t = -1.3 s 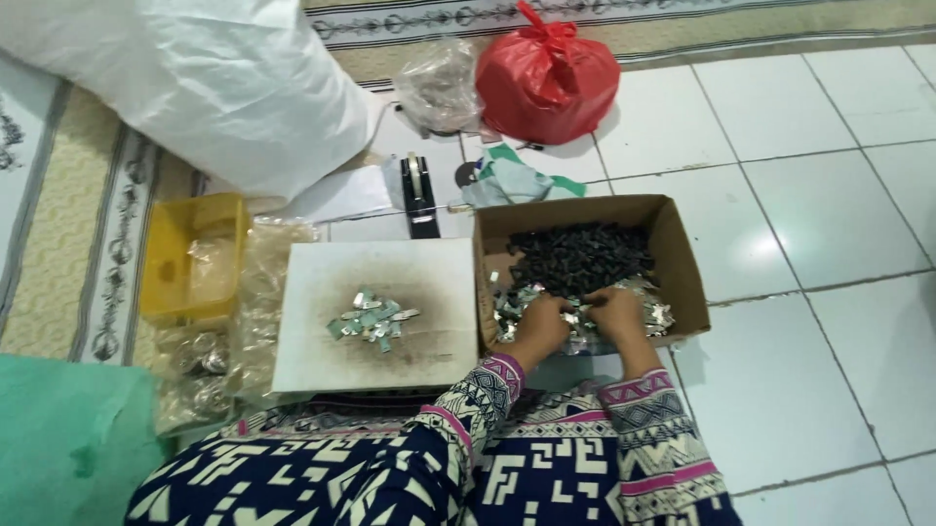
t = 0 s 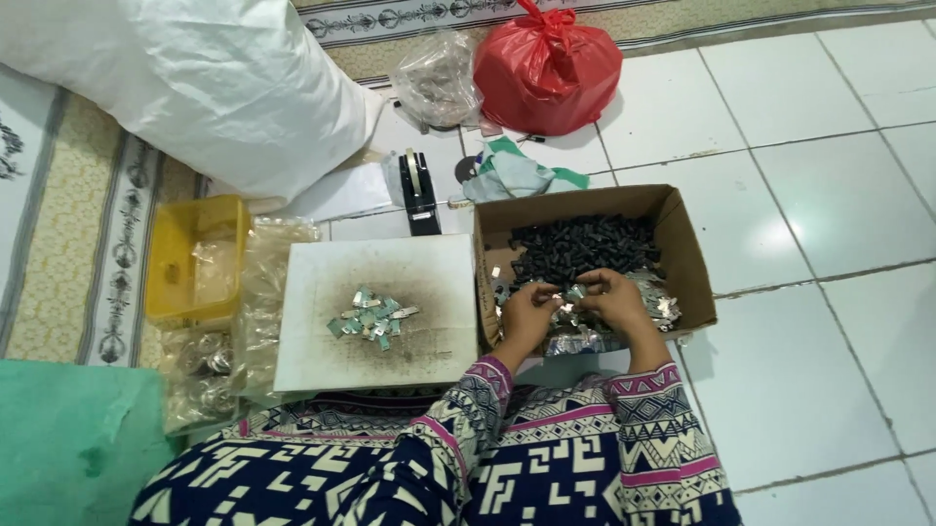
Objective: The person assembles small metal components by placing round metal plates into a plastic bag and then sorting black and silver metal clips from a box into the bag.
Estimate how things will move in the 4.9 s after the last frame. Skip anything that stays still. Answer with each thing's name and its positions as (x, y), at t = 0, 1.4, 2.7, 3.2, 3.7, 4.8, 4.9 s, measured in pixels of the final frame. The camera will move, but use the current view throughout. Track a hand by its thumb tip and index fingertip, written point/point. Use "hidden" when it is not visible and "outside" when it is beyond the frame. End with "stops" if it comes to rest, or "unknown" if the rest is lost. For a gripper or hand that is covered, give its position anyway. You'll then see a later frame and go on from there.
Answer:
handful of silver metal clips: (570, 297) (384, 316) hidden hidden hidden hidden hidden
left hand: (559, 303)/(556, 292) (377, 322)/(375, 312) (501, 320)/(509, 306) (563, 315)/(576, 302) (565, 326)/(569, 317) (580, 299)/(578, 291) (585, 301)/(578, 290)
right hand: (578, 305)/(582, 281) (392, 314)/(394, 299) (582, 297)/(581, 281) (593, 316)/(591, 300) (580, 331)/(578, 320) (591, 300)/(592, 287) (591, 298)/(593, 290)

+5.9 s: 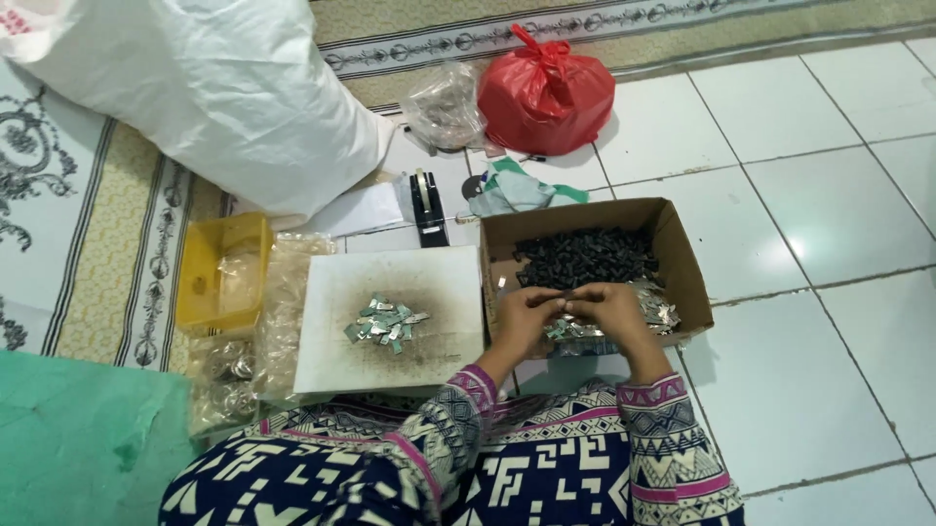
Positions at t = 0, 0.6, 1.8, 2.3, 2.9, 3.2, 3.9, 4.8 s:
handful of silver metal clips: (567, 304) (384, 319) hidden hidden hidden hidden hidden hidden
handful of silver metal clips: hidden hidden hidden hidden (567, 322) (572, 313) (586, 302) (378, 313)
left hand: (561, 303)/(559, 293) (375, 329)/(373, 319) (452, 312)/(453, 303) (556, 331)/(553, 324) (558, 333)/(557, 327) (558, 324)/(559, 307) (585, 311)/(578, 294) (376, 325)/(370, 314)
right hand: (568, 308)/(572, 298) (389, 323)/(388, 312) (576, 300)/(572, 287) (582, 342)/(577, 315) (581, 338)/(577, 328) (587, 316)/(586, 307) (591, 301)/(595, 291) (387, 314)/(386, 304)

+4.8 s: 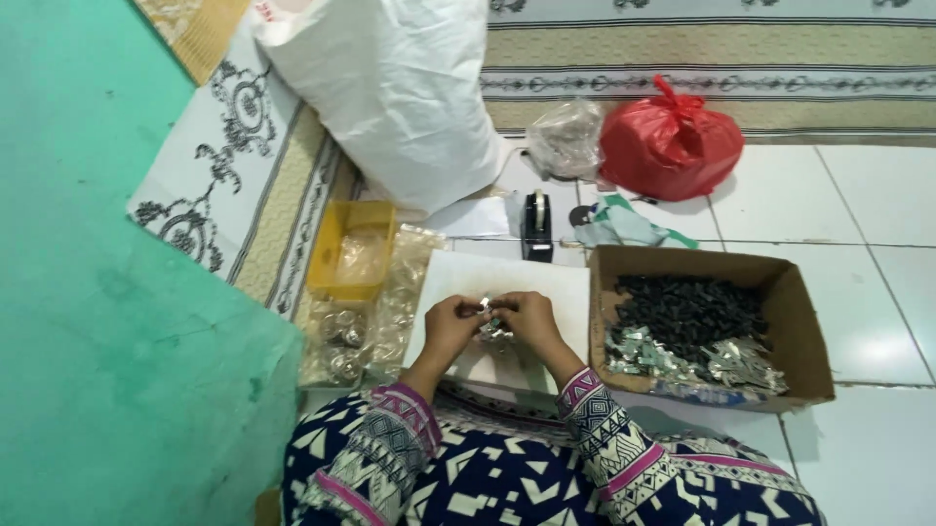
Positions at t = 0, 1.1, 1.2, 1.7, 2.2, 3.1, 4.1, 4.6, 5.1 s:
handful of silver metal clips: hidden hidden hidden hidden (659, 346) (663, 331) (484, 318) (478, 321) hidden
left hand: (486, 320)/(479, 309) (613, 355)/(620, 347) (628, 355)/(633, 347) (643, 363)/(643, 348) (651, 351)/(648, 349) (663, 330)/(658, 325) (473, 322)/(474, 313) (459, 321)/(463, 305) (572, 350)/(582, 335)
right hand: (494, 312)/(493, 303) (663, 375)/(659, 365) (675, 359)/(668, 347) (663, 358)/(663, 351) (668, 357)/(664, 355) (669, 335)/(670, 325) (488, 323)/(485, 308) (500, 325)/(494, 312) (644, 335)/(641, 325)

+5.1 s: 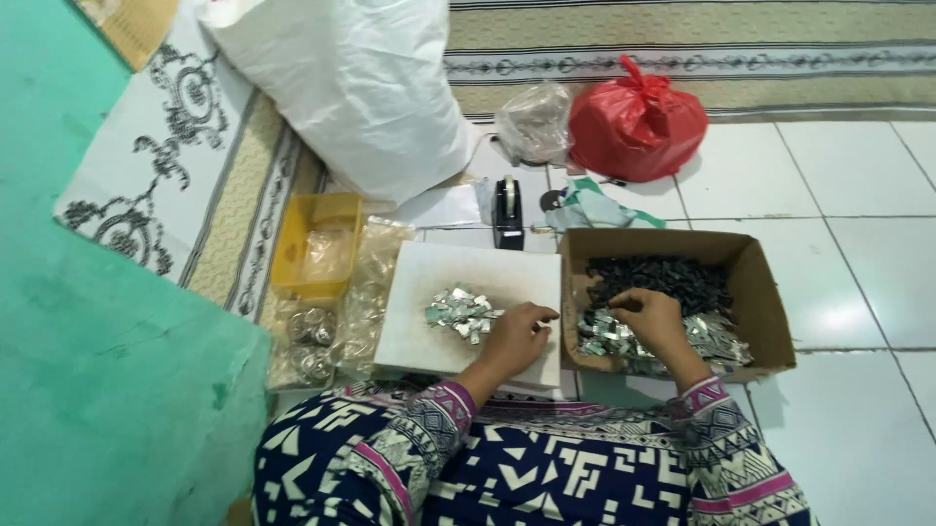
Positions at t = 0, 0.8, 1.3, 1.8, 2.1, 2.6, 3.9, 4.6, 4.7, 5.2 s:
handful of silver metal clips: hidden hidden (631, 332) (639, 329) (644, 322) (644, 325) (640, 318) (475, 301) (469, 300) (462, 300)
left hand: (543, 332)/(553, 317) (617, 349)/(616, 329) (617, 346)/(624, 339) (632, 329)/(628, 324) (652, 330)/(635, 318) (641, 333)/(634, 321) (642, 320)/(630, 312) (468, 299)/(460, 293) (465, 302)/(457, 299) (450, 302)/(455, 291)
right hand: (616, 315)/(613, 305) (636, 356)/(643, 337) (639, 346)/(639, 342) (646, 335)/(645, 327) (650, 321)/(653, 313) (648, 322)/(652, 315) (646, 317)/(655, 311) (480, 296)/(486, 288) (473, 298)/(478, 288) (470, 308)/(471, 297)

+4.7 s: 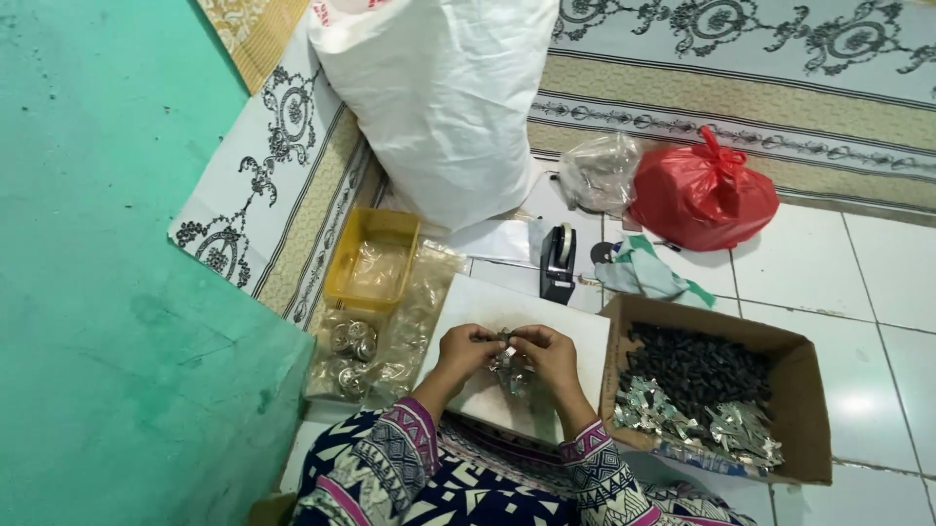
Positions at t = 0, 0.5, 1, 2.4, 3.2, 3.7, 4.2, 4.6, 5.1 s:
handful of silver metal clips: hidden hidden hidden (659, 415) (668, 397) (674, 399) (674, 400) (556, 363) (502, 348)
left hand: (501, 346)/(492, 340) (487, 343)/(492, 331) (535, 358)/(543, 342) (655, 424)/(655, 406) (665, 398)/(663, 395) (674, 400)/(666, 397) (670, 395)/(660, 388) (550, 367)/(547, 359) (495, 360)/(488, 349)
right hand: (512, 344)/(517, 334) (506, 354)/(509, 342) (582, 381)/(580, 365) (660, 430)/(659, 410) (668, 402)/(670, 389) (677, 401)/(686, 385) (679, 399)/(689, 386) (561, 366)/(567, 351) (509, 359)/(512, 344)

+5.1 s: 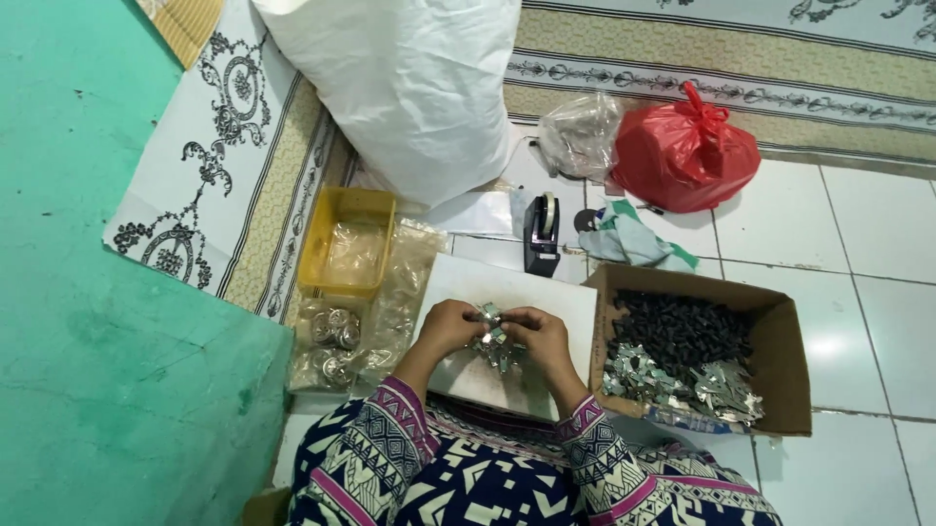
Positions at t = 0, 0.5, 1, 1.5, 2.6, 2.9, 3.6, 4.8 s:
handful of silver metal clips: hidden hidden hidden hidden (655, 379) (659, 375) (623, 351) (481, 311)
left hand: (487, 334)/(479, 323) (474, 325)/(473, 322) (510, 324)/(518, 314) (648, 381)/(658, 376) (648, 376)/(647, 375) (664, 380)/(662, 365) (631, 358)/(621, 344) (481, 319)/(478, 306)
right hand: (501, 332)/(504, 317) (502, 330)/(500, 318) (564, 337)/(559, 323) (687, 388)/(681, 375) (661, 387)/(657, 380) (658, 378)/(658, 372) (624, 360)/(623, 348) (489, 328)/(487, 310)

